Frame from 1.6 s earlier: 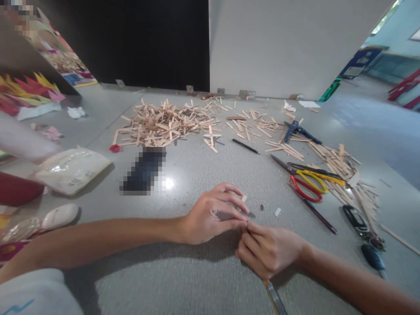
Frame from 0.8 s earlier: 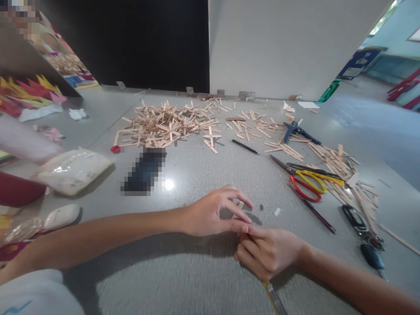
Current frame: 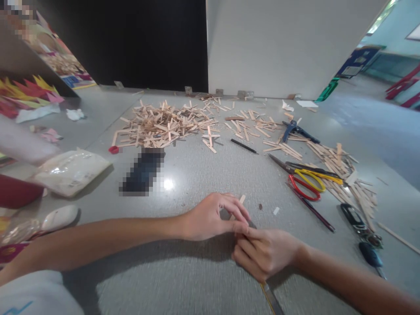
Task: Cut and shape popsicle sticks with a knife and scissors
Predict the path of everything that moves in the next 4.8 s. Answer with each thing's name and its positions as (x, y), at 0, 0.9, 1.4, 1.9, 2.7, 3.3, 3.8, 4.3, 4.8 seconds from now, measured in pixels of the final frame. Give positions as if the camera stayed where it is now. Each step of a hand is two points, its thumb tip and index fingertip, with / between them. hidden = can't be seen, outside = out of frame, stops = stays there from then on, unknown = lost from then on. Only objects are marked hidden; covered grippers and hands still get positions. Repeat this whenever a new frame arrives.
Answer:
yellow craft knife: (268, 293) (273, 213) (274, 213) (274, 216) (274, 222) (276, 225) (275, 219) stops
left hand: (256, 226)/(246, 234) (240, 231)/(246, 203) (241, 232)/(245, 205) (241, 233)/(248, 207) (243, 232)/(247, 209) (244, 234)/(249, 205) (245, 235)/(251, 196) (245, 235)/(248, 184) (245, 236)/(250, 186)
right hand: (232, 252)/(240, 251) (241, 200)/(249, 219) (242, 201)/(249, 220) (241, 204)/(248, 223) (241, 209)/(240, 223) (244, 211)/(247, 227) stops

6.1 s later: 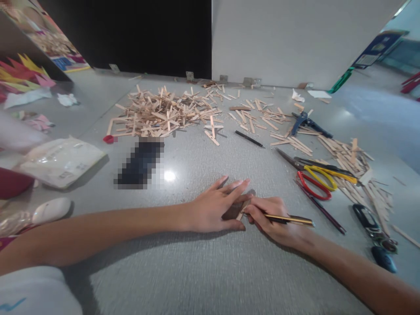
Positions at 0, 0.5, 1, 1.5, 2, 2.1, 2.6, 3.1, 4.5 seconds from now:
wooden popsicle stick: hidden (243, 210) (244, 209) (237, 198) (239, 217) (240, 217) (240, 218) (241, 216) hidden
yellow craft knife: (282, 218) (283, 232) (288, 222) (291, 218) (284, 216) (283, 215) (282, 216) (282, 227) (282, 213)
right hand: (244, 205)/(251, 223) (247, 216)/(250, 229) (253, 206)/(254, 223) (260, 195)/(256, 213) (252, 200)/(256, 220) (249, 200)/(255, 220) (248, 201)/(254, 220) (249, 209)/(248, 223) (248, 200)/(255, 220)

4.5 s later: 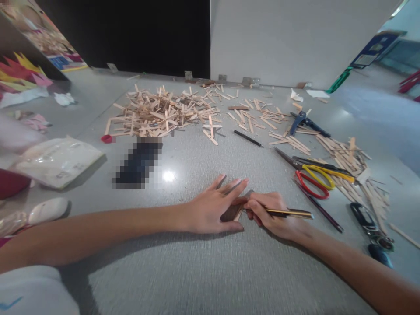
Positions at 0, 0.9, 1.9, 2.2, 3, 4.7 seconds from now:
wooden popsicle stick: hidden (239, 213) (239, 212) (239, 212) (240, 200) (229, 178)
yellow craft knife: (280, 212) (281, 221) (281, 224) (282, 222) (285, 221) (249, 172)
dark red craft knife: (324, 212) (324, 212) (324, 212) (324, 212) (324, 212) (324, 201)
right hand: (246, 199)/(254, 219) (247, 208)/(247, 221) (246, 210)/(252, 225) (248, 209)/(251, 224) (255, 206)/(248, 213) (318, 207)/(314, 211)

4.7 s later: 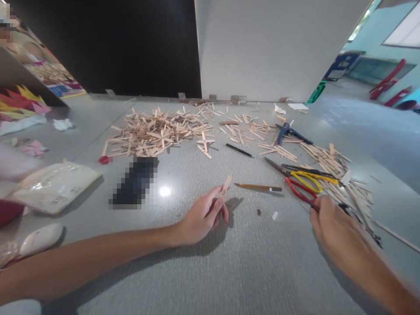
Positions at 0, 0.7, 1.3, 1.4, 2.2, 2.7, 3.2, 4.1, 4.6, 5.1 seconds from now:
wooden popsicle stick: (224, 190) (228, 197) (227, 201) (226, 201) (225, 203) (224, 201) (224, 200) hidden hidden hidden
dark red craft knife: (313, 205) (247, 208) (248, 211) (248, 210) (247, 212) (236, 206) (234, 206) (236, 203) (234, 204) (235, 208)
left hand: (230, 197)/(232, 197) (233, 204)/(235, 199) (233, 210)/(233, 200) (232, 211)/(234, 202) (228, 213)/(232, 193) (226, 212)/(228, 188) stops
right hand: (309, 211)/(307, 216) (256, 221)/(243, 205) (272, 222)/(249, 209) (268, 218)/(252, 215) (255, 207)/(248, 216) (248, 206)/(242, 213) (247, 207)/(241, 211) (249, 203)/(243, 206) (247, 204)/(242, 209) (252, 209)/(243, 214)

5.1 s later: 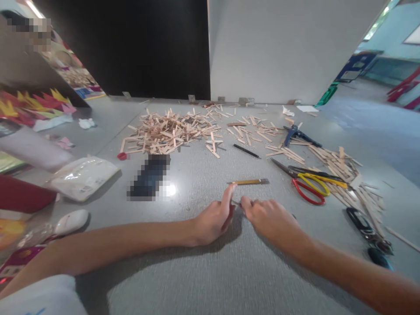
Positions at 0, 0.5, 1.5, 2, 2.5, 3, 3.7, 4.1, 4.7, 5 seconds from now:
wooden popsicle stick: hidden hidden hidden hidden hidden hidden hidden hidden (236, 197) (229, 192)
dark red craft knife: (241, 205) (258, 215) (244, 205) (243, 205) (264, 217) (266, 213) (259, 204) (261, 209) (262, 213) (256, 202)

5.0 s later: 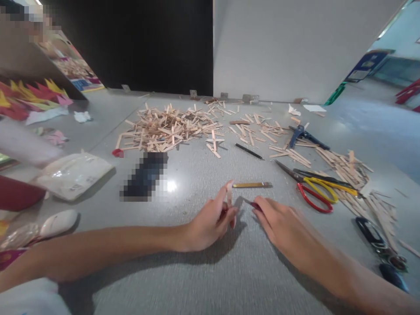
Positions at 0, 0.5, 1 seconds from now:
wooden popsicle stick: (229, 196) (249, 232) (254, 236)
dark red craft knife: (257, 207) (274, 215) (278, 220)
left hand: (239, 208)/(236, 183) (259, 242)/(247, 265) (275, 251)/(251, 277)
right hand: (256, 210)/(252, 214) (249, 209)/(254, 233) (253, 207)/(254, 237)

